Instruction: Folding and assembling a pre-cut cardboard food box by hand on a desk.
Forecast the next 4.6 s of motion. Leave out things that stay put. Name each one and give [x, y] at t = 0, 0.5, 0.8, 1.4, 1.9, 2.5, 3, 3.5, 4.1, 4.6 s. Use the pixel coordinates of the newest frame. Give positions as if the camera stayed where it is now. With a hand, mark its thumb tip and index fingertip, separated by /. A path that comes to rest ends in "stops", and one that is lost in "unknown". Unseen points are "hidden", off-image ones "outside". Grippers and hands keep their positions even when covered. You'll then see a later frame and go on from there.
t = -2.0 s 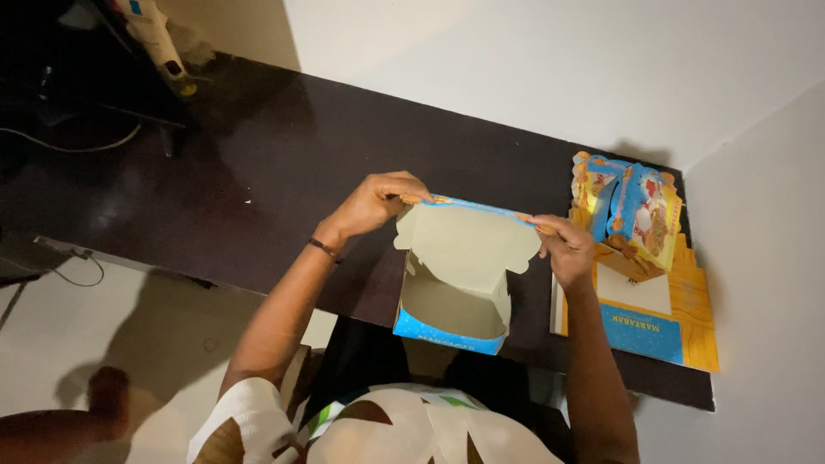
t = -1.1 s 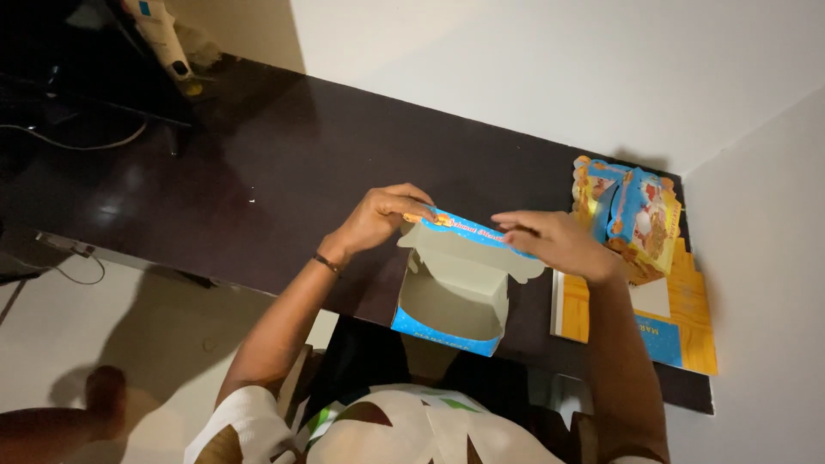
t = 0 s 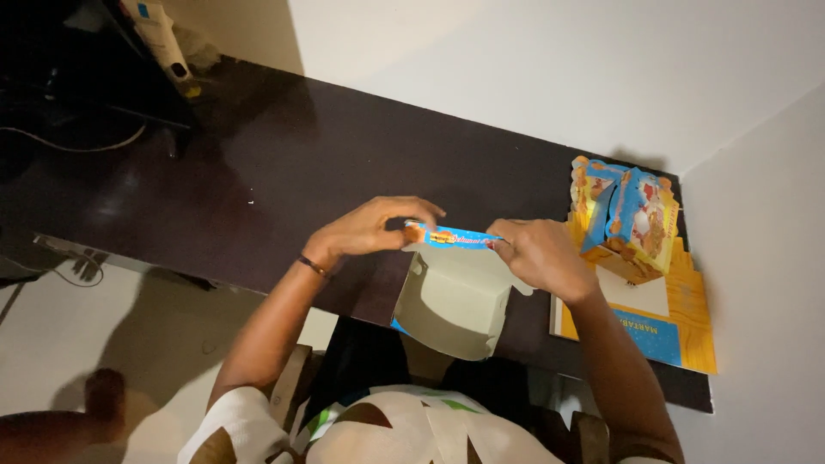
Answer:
left hand: [413, 242]/[436, 233] [467, 239]/[458, 239] [466, 238]/[457, 240] [459, 245]/[456, 245] [444, 242]/[460, 239] [437, 237]/[451, 237] [426, 241]/[430, 226] [420, 232]/[421, 227] [425, 257]/[424, 214] [423, 242]/[422, 228]
right hand: [492, 242]/[502, 246] [493, 243]/[504, 249] [484, 243]/[502, 254] [511, 257]/[523, 265] [524, 254]/[514, 251] [527, 257]/[519, 248] [532, 263]/[532, 248] [528, 252]/[526, 252] [522, 268]/[536, 241] [523, 258]/[532, 235]

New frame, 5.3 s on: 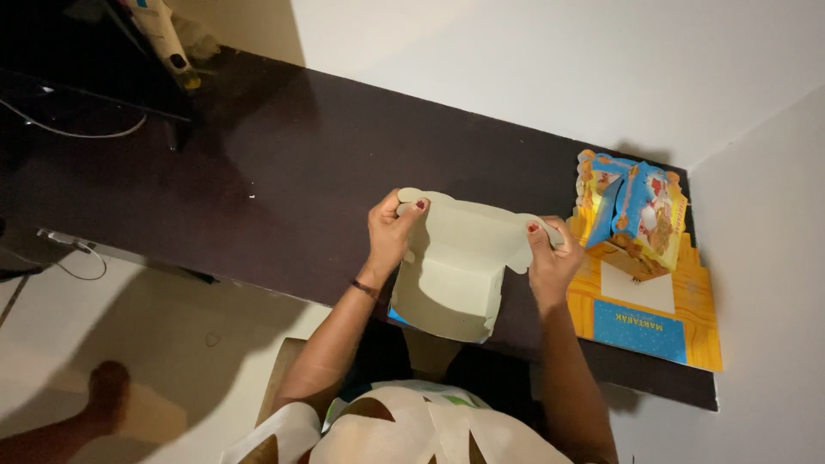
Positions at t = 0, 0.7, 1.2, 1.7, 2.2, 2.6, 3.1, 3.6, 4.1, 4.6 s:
blue and yellow cardboard martabak box: [455, 268] [454, 272] [456, 273] [454, 278] [460, 278] [459, 277] [458, 277] [460, 272] [460, 281] [464, 285]
left hand: [424, 200]/[422, 202] [400, 224]/[417, 223] [416, 231]/[430, 219] [423, 230]/[430, 224] [425, 235]/[431, 224] [424, 241]/[428, 239] [429, 244]/[433, 237] [434, 252]/[430, 224] [429, 273]/[436, 243] [421, 302]/[434, 239]
right hand: [533, 222]/[531, 234] [554, 258]/[525, 232] [519, 267]/[525, 240] [519, 256]/[508, 264] [519, 254]/[510, 258] [505, 256]/[504, 259] [506, 256]/[504, 259] [512, 259]/[518, 241] [496, 280]/[507, 258] [497, 299]/[505, 267]

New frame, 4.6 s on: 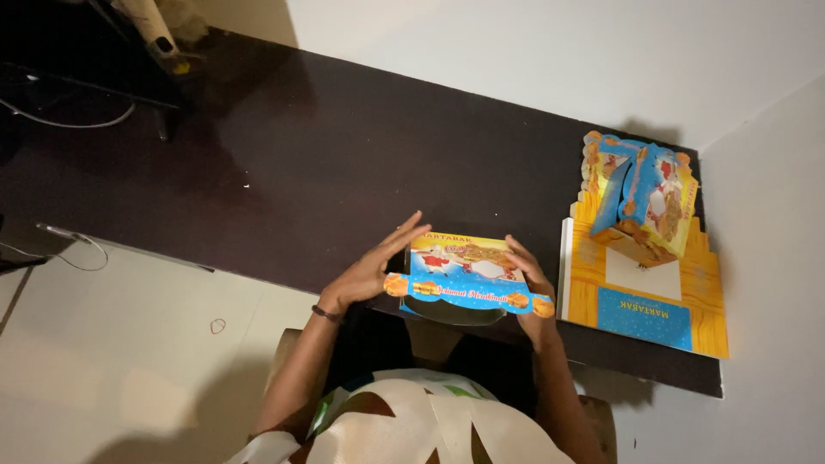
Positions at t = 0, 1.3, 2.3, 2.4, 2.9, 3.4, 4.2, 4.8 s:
blue and yellow cardboard martabak box: [464, 276] [460, 256] [457, 265] [457, 265] [458, 258] [454, 271] stops
left hand: [419, 294]/[431, 229] [406, 219]/[414, 213] [400, 236]/[411, 219] [401, 230]/[414, 214] [405, 222]/[412, 206] [393, 251]/[416, 234] [395, 267]/[415, 238] [402, 314]/[415, 242]
right hand: [498, 289]/[507, 256] [532, 250]/[530, 274] [529, 258]/[514, 243] [527, 254]/[515, 250] [535, 248]/[531, 259] [508, 288]/[501, 253] [513, 297]/[502, 263] [481, 339]/[488, 272]

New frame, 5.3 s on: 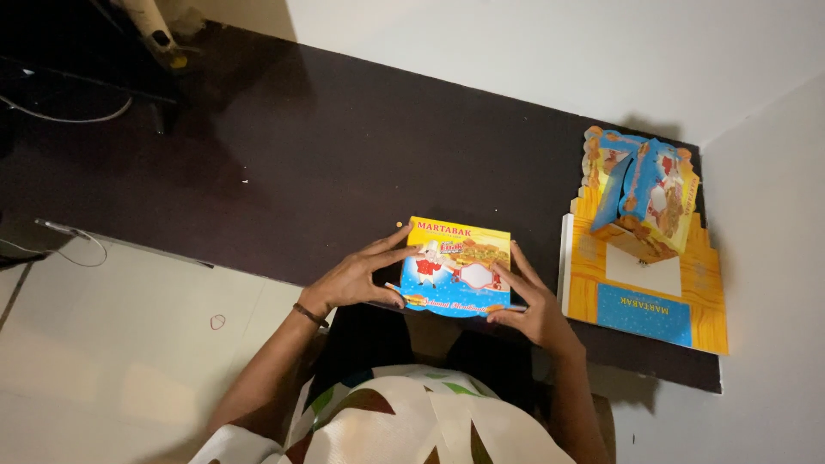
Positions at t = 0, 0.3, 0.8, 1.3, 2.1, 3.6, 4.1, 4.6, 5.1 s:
blue and yellow cardboard martabak box: [456, 267] [456, 255] [461, 254] [459, 246] [469, 244] [453, 223] [452, 230] [446, 225] [437, 221]
left hand: [403, 310]/[418, 249] [406, 296]/[416, 247] [418, 301]/[436, 270] [414, 281]/[418, 254] [415, 264]/[422, 249] [400, 178]/[384, 179] [418, 187]/[407, 173] [482, 238]/[475, 214] [517, 230]/[506, 225]
right hand: [481, 324]/[488, 265] [498, 292]/[511, 256] [529, 273]/[531, 264] [539, 254]/[537, 243] [534, 270]/[547, 260] [521, 208]/[514, 189] [519, 207]/[516, 200] [513, 204]/[510, 208] [491, 242]/[495, 213]

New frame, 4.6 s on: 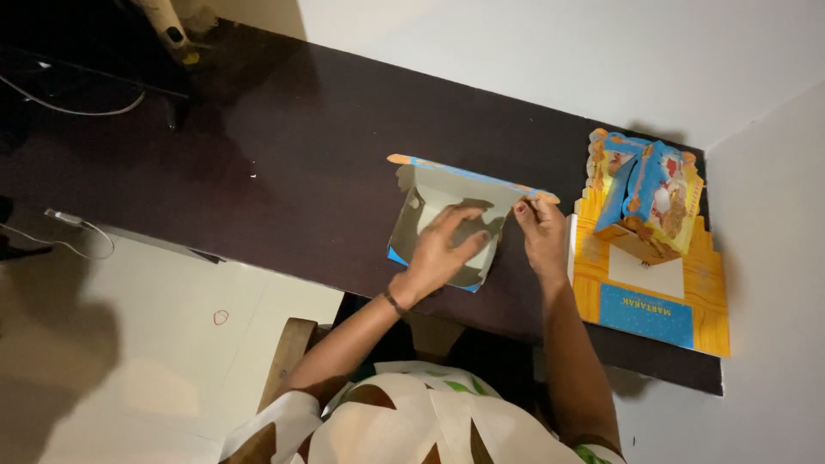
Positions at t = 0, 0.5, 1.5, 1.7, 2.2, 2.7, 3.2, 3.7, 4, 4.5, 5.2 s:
blue and yellow cardboard martabak box: [451, 223] [443, 219] [443, 222] [444, 220] [442, 225] [443, 224] [440, 224] [437, 230] stops
left hand: [488, 235]/[481, 211] [523, 228]/[511, 223] [493, 240]/[500, 219] [498, 233]/[502, 216] [494, 234]/[497, 224] [496, 237]/[497, 228] [493, 234]/[490, 237] [491, 243]/[480, 255] [484, 245]/[468, 261] [481, 249]/[466, 263] [494, 247]/[486, 256]
right hand: [519, 202]/[515, 207] [496, 241]/[500, 213] [496, 237]/[501, 221] [498, 230]/[503, 221] [497, 232]/[501, 225] [520, 232]/[522, 221] [511, 242]/[515, 223] [505, 243]/[514, 229] [503, 245]/[511, 235] stops

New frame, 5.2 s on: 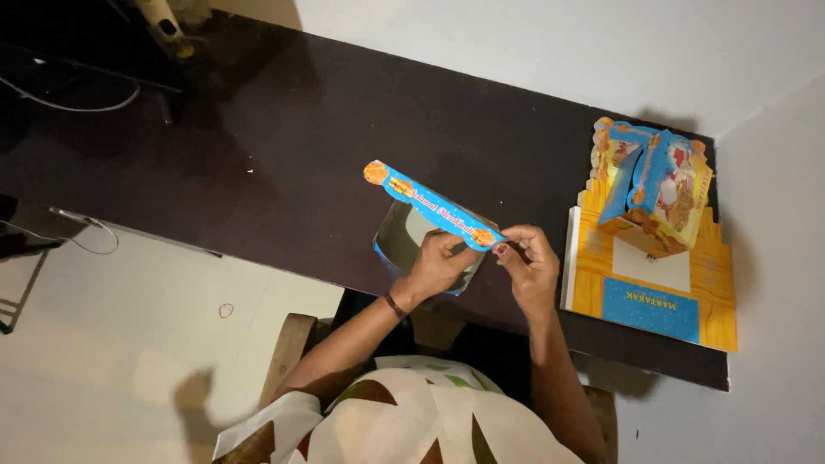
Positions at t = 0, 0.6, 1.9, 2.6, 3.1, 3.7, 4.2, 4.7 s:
left hand: [491, 242]/[483, 252] [487, 249]/[481, 258] [482, 244]/[479, 248] [482, 253]/[475, 250] [480, 250]/[466, 254] [476, 258]/[470, 263] stops
right hand: [500, 244]/[507, 235] [498, 246]/[502, 236] [494, 252]/[492, 240] [496, 251]/[493, 245] [488, 255]/[489, 249] [492, 256]/[492, 254] [481, 265]/[483, 257] [489, 267]/[489, 252]

